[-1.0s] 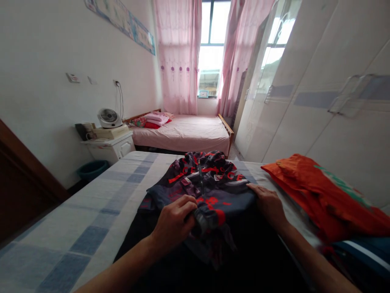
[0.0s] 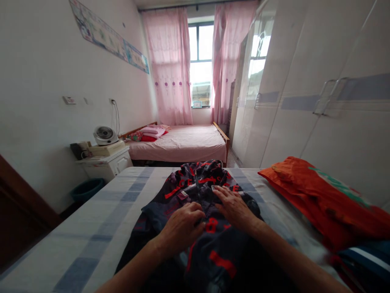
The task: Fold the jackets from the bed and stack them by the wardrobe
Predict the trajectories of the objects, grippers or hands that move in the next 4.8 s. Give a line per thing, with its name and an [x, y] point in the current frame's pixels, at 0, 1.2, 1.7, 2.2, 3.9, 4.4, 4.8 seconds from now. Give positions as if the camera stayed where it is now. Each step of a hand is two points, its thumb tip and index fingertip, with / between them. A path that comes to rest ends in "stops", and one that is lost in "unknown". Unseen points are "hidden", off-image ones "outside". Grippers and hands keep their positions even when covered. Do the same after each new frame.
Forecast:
black jacket with red print: [198, 226] [191, 205] [190, 206] [193, 205] [194, 214] [194, 226] outside
right hand: [218, 206]/[212, 193] [207, 159]/[207, 159] [217, 180]/[214, 183] [210, 165]/[210, 167] [203, 178]/[203, 172] [203, 175]/[201, 171] outside

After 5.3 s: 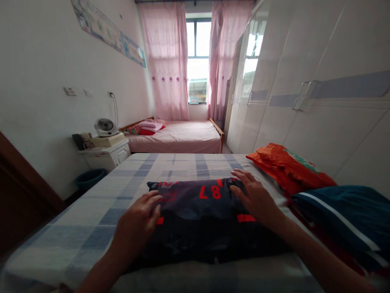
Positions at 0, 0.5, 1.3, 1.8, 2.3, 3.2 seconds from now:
black jacket with red print: [201, 220] [201, 222] [205, 222] [199, 223] [195, 220] [243, 213]
left hand: [157, 205]/[161, 198] [189, 192]/[185, 184] [171, 190]/[167, 185] [159, 196]/[151, 193] [159, 204]/[159, 207] unknown
right hand: [233, 186]/[231, 172] [218, 188]/[222, 183] [247, 185]/[249, 183] [222, 179]/[225, 168] [202, 193]/[205, 183] [267, 206]/[260, 197]

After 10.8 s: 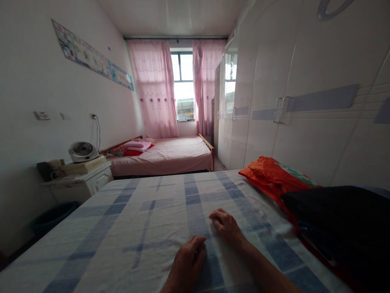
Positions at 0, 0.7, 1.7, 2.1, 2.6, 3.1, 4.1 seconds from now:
black jacket with red print: [342, 216] [342, 216] [342, 216] [342, 216] [342, 216] [342, 216] [362, 228]
right hand: [216, 220]/[209, 220] [217, 220]/[210, 220] [216, 220]/[209, 219] [216, 221]/[209, 220] [217, 221]/[209, 220] [222, 217]/[213, 215] [351, 195]/[356, 205]

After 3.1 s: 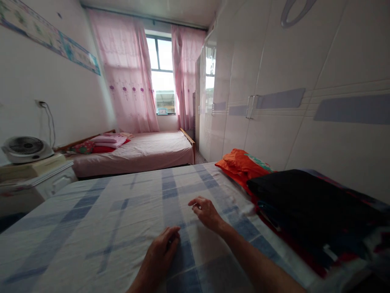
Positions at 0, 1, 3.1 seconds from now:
black jacket with red print: [308, 202] [299, 201] [117, 240]
left hand: [177, 237]/[182, 232] [178, 239]/[182, 232] [90, 177]/[90, 186]
right hand: [197, 206]/[189, 205] [294, 176]/[297, 184] [221, 190]/[222, 192]

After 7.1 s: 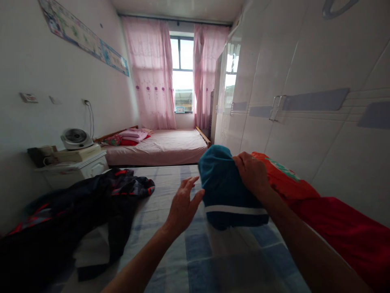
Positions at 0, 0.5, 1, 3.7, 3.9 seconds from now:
teal jacket with white stripes: [230, 189] [209, 207] [173, 194] [65, 209] [65, 209]
red jacket with white stripes: [344, 240] [344, 240] [344, 240] hidden [255, 198]
left hand: [202, 192]/[201, 180] [188, 185]/[189, 190] [158, 138]/[158, 140] [169, 216]/[174, 212] [169, 216]/[174, 211]
right hand: [236, 156]/[239, 165] [233, 181]/[232, 187] [240, 198]/[238, 199] unknown

